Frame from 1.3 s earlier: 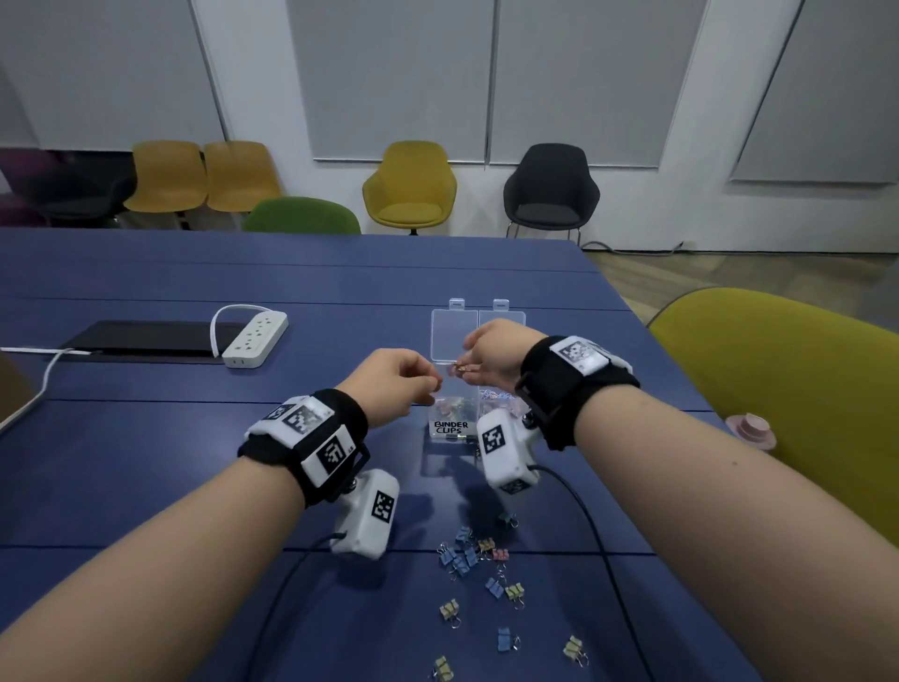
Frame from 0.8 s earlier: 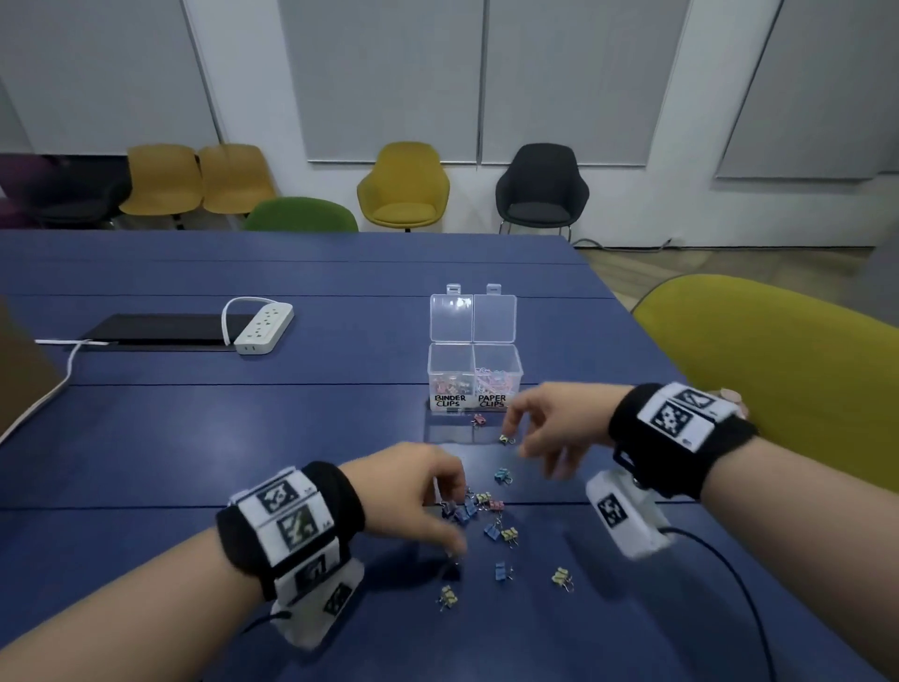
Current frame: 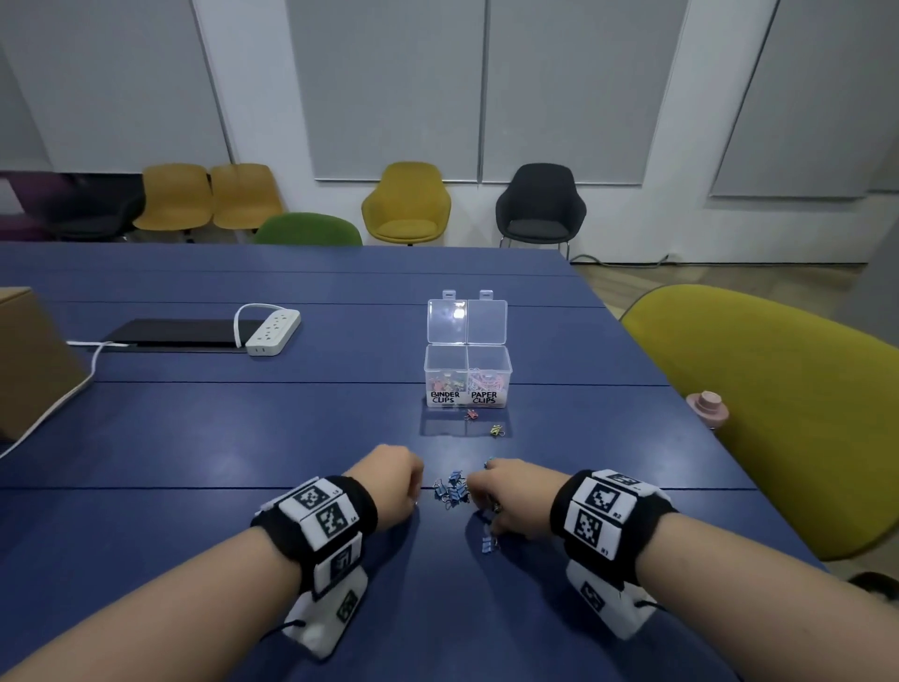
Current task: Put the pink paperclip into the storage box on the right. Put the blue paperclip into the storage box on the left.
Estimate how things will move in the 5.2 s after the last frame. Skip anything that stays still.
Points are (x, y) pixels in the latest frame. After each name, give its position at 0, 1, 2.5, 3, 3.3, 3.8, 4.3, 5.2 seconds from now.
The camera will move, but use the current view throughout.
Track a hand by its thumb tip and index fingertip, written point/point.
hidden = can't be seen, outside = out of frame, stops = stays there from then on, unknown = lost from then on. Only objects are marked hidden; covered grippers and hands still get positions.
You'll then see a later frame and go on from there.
left hand: (405, 489)/(415, 499) (439, 510)/(447, 501) (418, 431)/(426, 427) (440, 346)/(438, 344) (448, 288)/(459, 310) (448, 495)/(461, 445) (451, 483)/(453, 460) (486, 499)/(484, 467)
right hand: (494, 527)/(481, 506) (483, 552)/(455, 523) (518, 464)/(520, 455) (511, 451)/(505, 442) (480, 342)/(471, 343) (483, 383)/(462, 392) (494, 456)/(472, 437) (506, 481)/(492, 475)

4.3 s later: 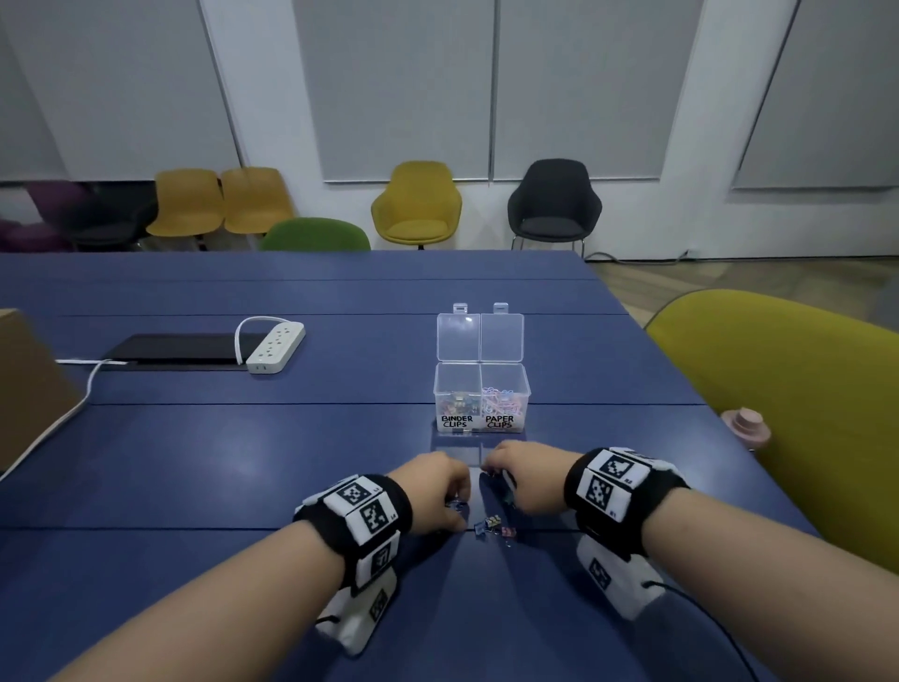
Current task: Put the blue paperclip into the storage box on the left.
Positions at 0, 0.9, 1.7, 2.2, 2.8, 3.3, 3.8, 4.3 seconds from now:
blue binder clip: (479, 529) hidden hidden (423, 475) hidden hidden hidden (430, 379)
left hand: (465, 525)/(466, 496) (504, 544)/(501, 505) (472, 509)/(473, 513) (421, 475)/(420, 462) (508, 508)/(478, 517) (487, 525)/(476, 508) (480, 510)/(476, 518) (430, 350)/(442, 370)
right hand: (512, 492)/(486, 469) (526, 523)/(509, 513) (552, 521)/(532, 517) (568, 540)/(566, 524) (551, 489)/(552, 490) (504, 546)/(508, 503) (502, 533)/(499, 508) (525, 448)/(527, 436)

